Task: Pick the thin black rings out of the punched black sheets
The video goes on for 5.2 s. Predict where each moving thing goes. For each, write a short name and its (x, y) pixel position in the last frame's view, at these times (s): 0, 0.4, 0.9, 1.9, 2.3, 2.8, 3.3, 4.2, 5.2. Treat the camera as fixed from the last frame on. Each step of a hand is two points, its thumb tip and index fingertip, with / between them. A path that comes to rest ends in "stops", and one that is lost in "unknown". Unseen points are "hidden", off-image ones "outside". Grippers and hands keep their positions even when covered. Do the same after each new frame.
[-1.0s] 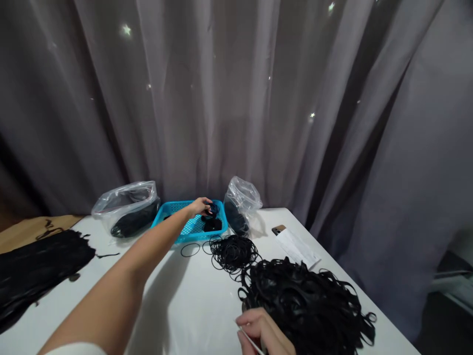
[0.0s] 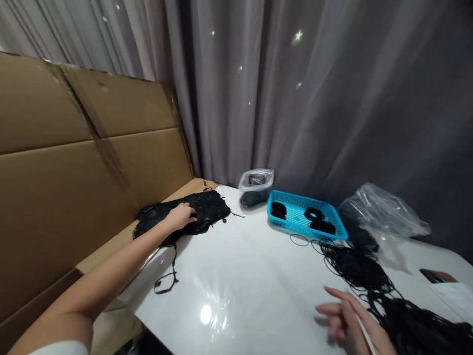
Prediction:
white pen-like craft knife: (366, 333) (227, 226) (218, 190) (331, 259) (372, 262) (370, 266) (354, 267) hidden (364, 299)
punched black sheet: (185, 209) (186, 212) (176, 211) (265, 269) (265, 263) stops
left hand: (198, 215)/(197, 209) (197, 204)/(196, 200) (174, 197)/(171, 197) (239, 229)/(239, 224) (314, 308)/(322, 283) (313, 303)/(321, 280) (313, 304)/(322, 281) (314, 305)/(322, 282) (311, 315)/(327, 305)
right hand: (343, 296)/(326, 292) (216, 218)/(216, 211) (220, 185)/(213, 183) (324, 251)/(343, 258) (354, 246)/(335, 250) (342, 259)/(346, 264) (329, 269)/(329, 269) (343, 264)/(337, 262) (337, 297)/(341, 303)

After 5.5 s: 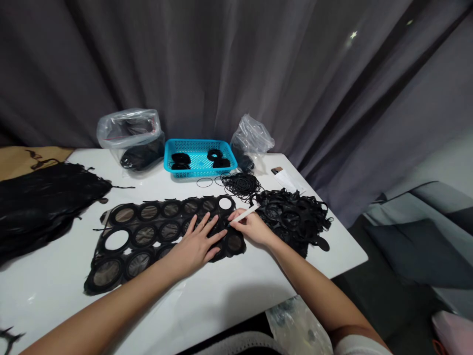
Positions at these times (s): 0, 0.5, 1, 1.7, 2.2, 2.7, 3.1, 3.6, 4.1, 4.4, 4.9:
white pen-like craft knife: (245, 214) (243, 217) (271, 200) (253, 236) (244, 237) (234, 239) (230, 243) (260, 202) (224, 216) (223, 217) (249, 186)
left hand: (218, 247)/(227, 232) (218, 247)/(227, 232) (220, 249)/(227, 232) (223, 275)/(234, 255) (222, 273)/(234, 255) (205, 289)/(216, 263) (205, 288)/(217, 263) (206, 290)/(216, 263) (200, 257)/(210, 238) stops
right hand: (232, 222)/(234, 224) (230, 224)/(231, 228) (258, 201)/(256, 206) (238, 244)/(241, 248) (258, 221)/(253, 225) (218, 251)/(217, 255) (217, 253)/(217, 257) (244, 205)/(243, 212) (211, 227)/(215, 230) (212, 227)/(213, 230) (237, 190)/(236, 196)

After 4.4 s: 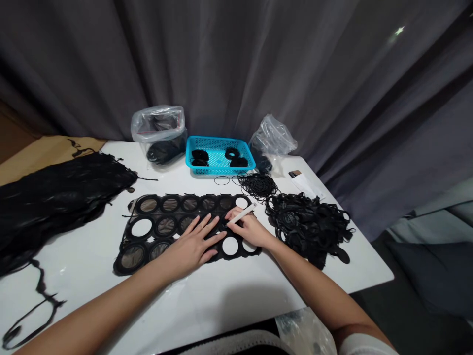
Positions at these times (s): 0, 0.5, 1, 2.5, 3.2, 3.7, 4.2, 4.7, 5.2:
white pen-like craft knife: (241, 215) (268, 186) (236, 196) hidden (218, 197) (217, 200) (245, 177) (224, 216) hidden
left hand: (217, 251)/(227, 233) (216, 251)/(227, 234) (218, 229)/(223, 213) (217, 229)/(223, 213) (203, 235)/(208, 216) (204, 236)/(208, 217) (204, 235)/(208, 215) (199, 260)/(208, 237) (199, 259)/(208, 237)
right hand: (229, 223)/(230, 226) (256, 189)/(254, 195) (226, 203)/(226, 206) (226, 202)/(223, 206) (208, 204)/(205, 207) (207, 206)/(207, 209) (233, 180)/(232, 186) (209, 227)/(209, 231) (207, 234)/(202, 236)

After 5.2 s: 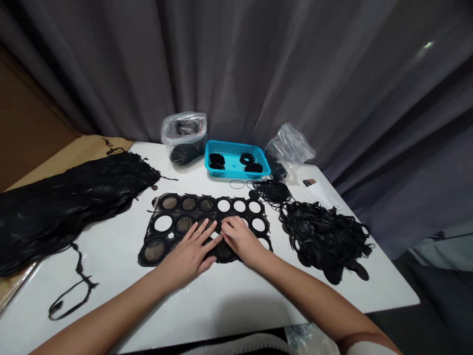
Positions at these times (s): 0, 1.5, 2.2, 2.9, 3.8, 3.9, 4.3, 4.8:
white pen-like craft knife: hidden (242, 244) (245, 215) (218, 241) (217, 244) (217, 246) (217, 233) (217, 218)
left hand: (214, 256)/(224, 236) (214, 285)/(226, 262) (209, 288)/(219, 263) (193, 290)/(200, 267) (194, 289)/(200, 268) (193, 288)/(200, 267) (191, 288)/(198, 269) (196, 259)/(204, 240)
right hand: (223, 233)/(219, 235) (228, 253)/(227, 258) (230, 221)/(229, 227) (204, 255)/(208, 262) (202, 256)/(205, 262) (203, 257)/(204, 262) (215, 238)/(212, 245) (204, 229)/(203, 232)

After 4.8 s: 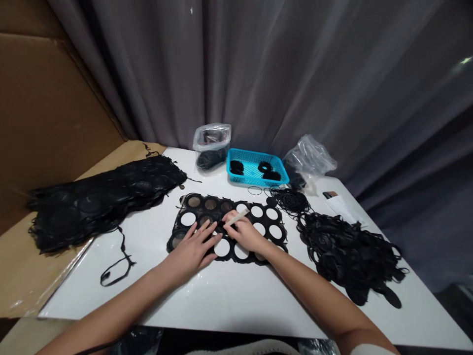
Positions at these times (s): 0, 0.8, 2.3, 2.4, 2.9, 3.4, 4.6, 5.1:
white pen-like craft knife: (237, 217) (254, 200) (291, 190) (319, 200) (399, 236) (222, 195) hidden (206, 192)
left hand: (216, 253)/(223, 236) (212, 255)/(222, 238) (214, 227)/(223, 213) (214, 226)/(222, 212) (208, 230)/(209, 209) (203, 229)/(205, 214) (201, 232)/(205, 214) (191, 227)/(189, 214)
right hand: (225, 225)/(224, 228) (243, 205)/(240, 210) (269, 187)/(276, 195) (297, 197)/(303, 205) (365, 226)/(365, 231) (209, 205)/(211, 206) (205, 212)/(202, 215) (197, 196)/(196, 200)

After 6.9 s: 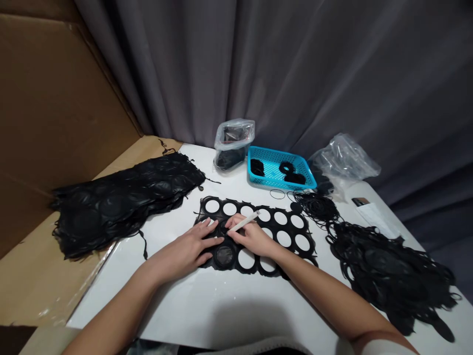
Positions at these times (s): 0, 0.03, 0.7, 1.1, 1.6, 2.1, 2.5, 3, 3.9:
white pen-like craft knife: (244, 222) (244, 222) (268, 203) (247, 248) (243, 253) (236, 267) (224, 241) (220, 246) (213, 252)
left hand: (208, 252)/(225, 240) (208, 252)/(225, 240) (208, 253)/(225, 242) (224, 297)/(225, 272) (224, 295)/(228, 270) (221, 292)/(226, 271) (210, 292)/(214, 269) (202, 293)/(206, 270) (199, 291)/(204, 272)
right hand: (229, 231)/(234, 234) (229, 231)/(234, 234) (255, 203)/(251, 206) (230, 257)/(229, 262) (228, 261)/(231, 268) (233, 254)/(228, 258) (216, 244)/(212, 249) (205, 260)/(207, 265) (203, 258)/(201, 264)

